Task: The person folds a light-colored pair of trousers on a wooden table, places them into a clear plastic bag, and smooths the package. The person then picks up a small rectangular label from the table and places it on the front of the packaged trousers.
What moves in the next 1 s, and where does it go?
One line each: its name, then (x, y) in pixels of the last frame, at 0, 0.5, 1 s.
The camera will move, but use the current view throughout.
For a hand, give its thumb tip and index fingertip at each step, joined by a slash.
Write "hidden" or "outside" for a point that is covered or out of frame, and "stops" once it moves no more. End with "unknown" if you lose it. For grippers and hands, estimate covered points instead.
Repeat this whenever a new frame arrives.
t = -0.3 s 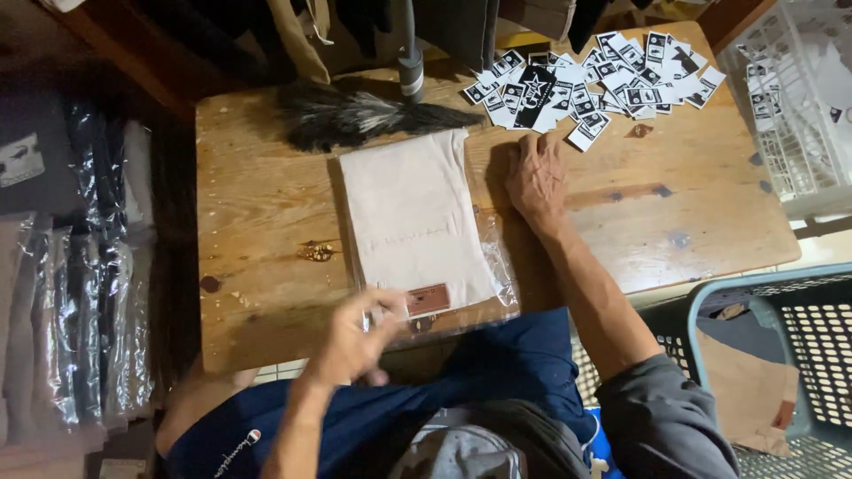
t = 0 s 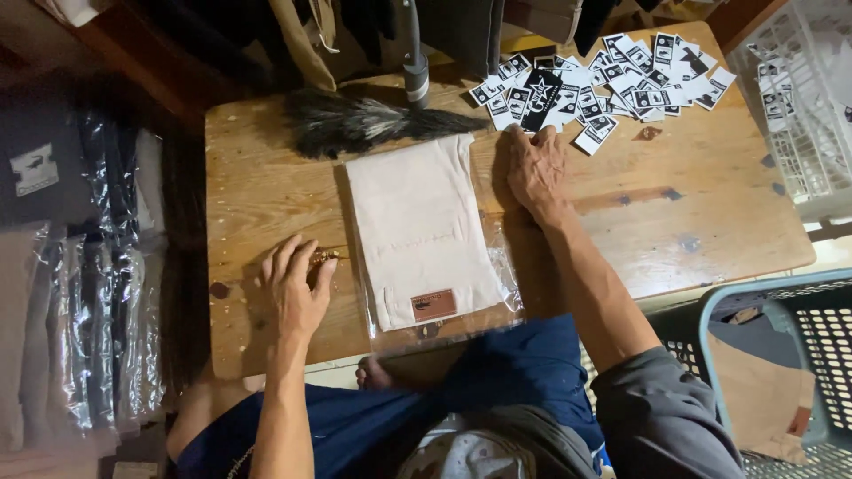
right hand: (515, 144)/(513, 133) (509, 143)/(523, 129) (521, 125)/(532, 123)

